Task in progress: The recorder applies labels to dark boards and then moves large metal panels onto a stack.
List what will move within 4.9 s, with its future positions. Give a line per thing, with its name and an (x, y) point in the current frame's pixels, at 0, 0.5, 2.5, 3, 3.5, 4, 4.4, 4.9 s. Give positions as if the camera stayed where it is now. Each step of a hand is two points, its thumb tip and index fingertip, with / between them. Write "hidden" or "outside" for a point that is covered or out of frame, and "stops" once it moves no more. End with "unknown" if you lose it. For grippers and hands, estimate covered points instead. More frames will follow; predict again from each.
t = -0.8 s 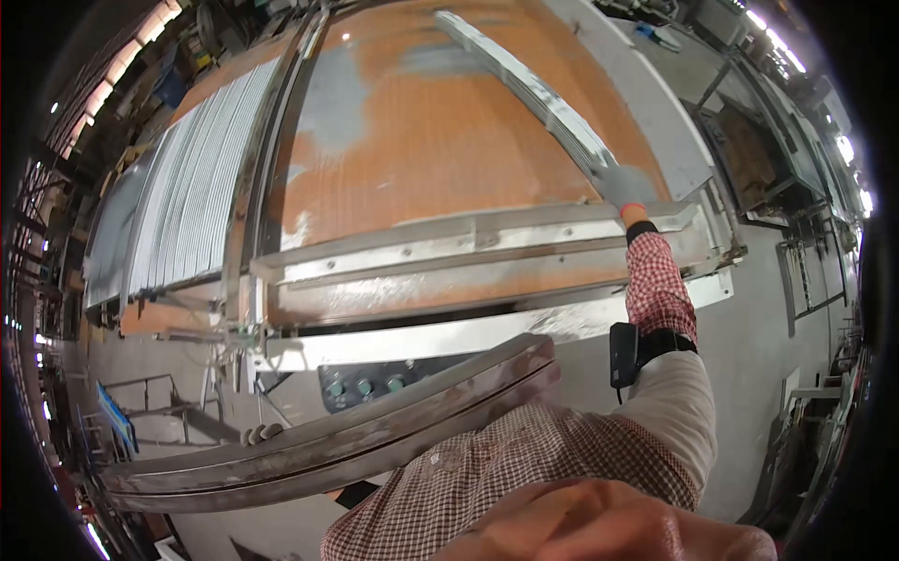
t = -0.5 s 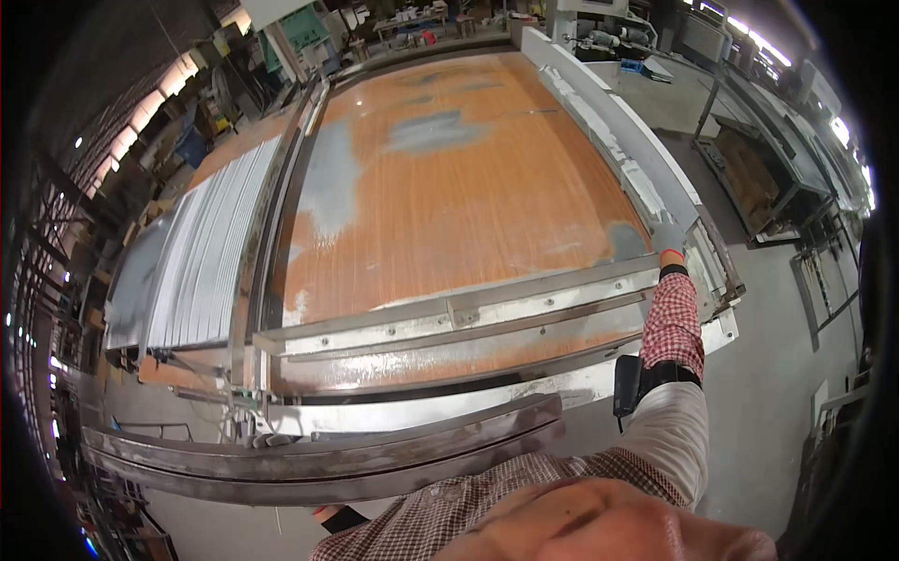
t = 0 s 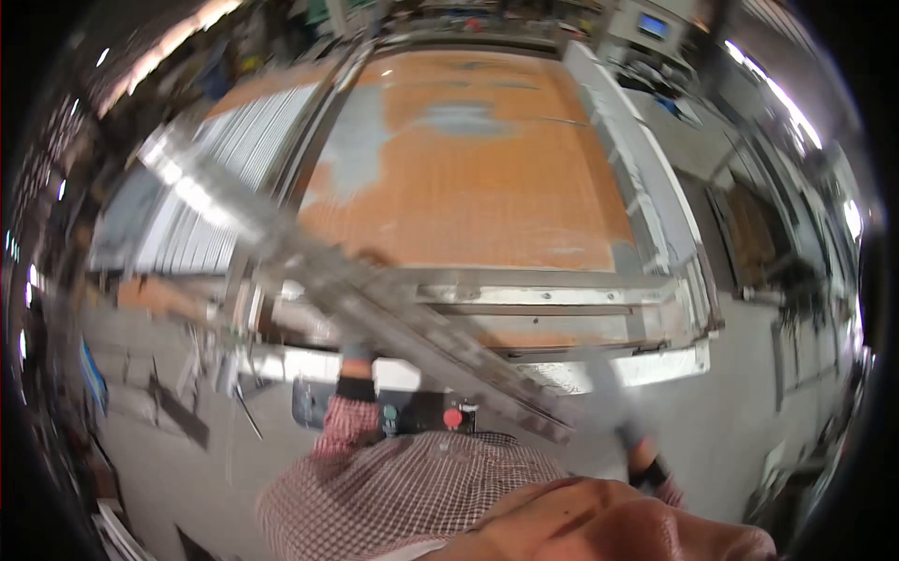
long dark metal bar: (351, 292) (387, 340) (335, 144) (354, 139) (328, 159) stops
left hand: (373, 264)/(393, 254) (380, 362)/(407, 372) (158, 309)/(168, 309) (155, 313)/(169, 315) (173, 320)/(186, 320) (196, 322)/(202, 329) (180, 316)/(189, 330) (149, 318)/(154, 318)
right hand: (573, 399)/(580, 351) (485, 517)/(499, 493) (340, 153)/(345, 159) (360, 141)/(364, 155) (341, 144)/(344, 150) (345, 261)/(343, 273) (339, 282)/(337, 289) (323, 177)/(339, 182)

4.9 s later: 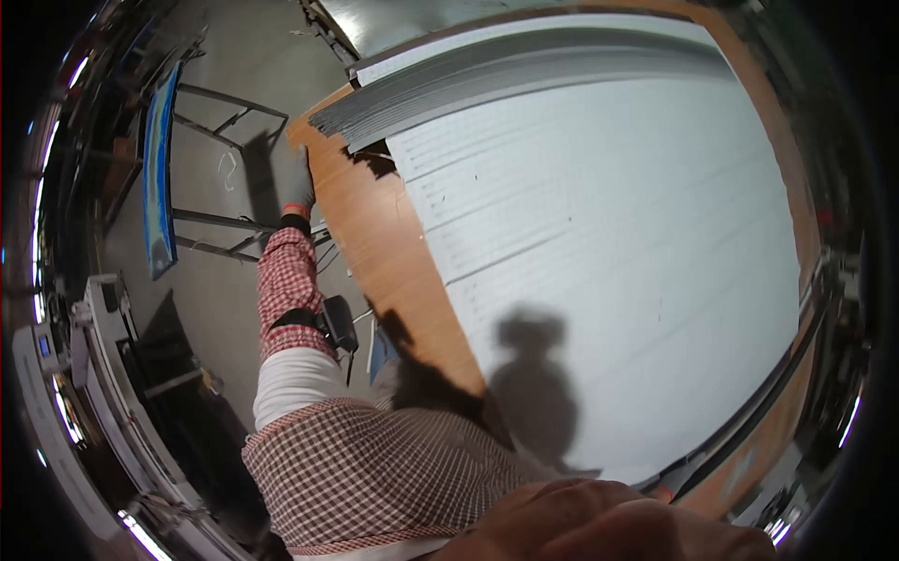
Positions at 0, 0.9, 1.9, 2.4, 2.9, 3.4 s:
stack of white panel strips: (604, 238) (596, 225) (712, 250) (775, 458) stops
left hand: (288, 144)/(299, 137) (309, 237)/(329, 223) (429, 461)/(439, 440) (429, 519)/(431, 493) outside outside
right hand: (699, 450)/(693, 438) (724, 400)/(724, 387) (769, 332)/(769, 318) (538, 526)/(553, 520) outside outside

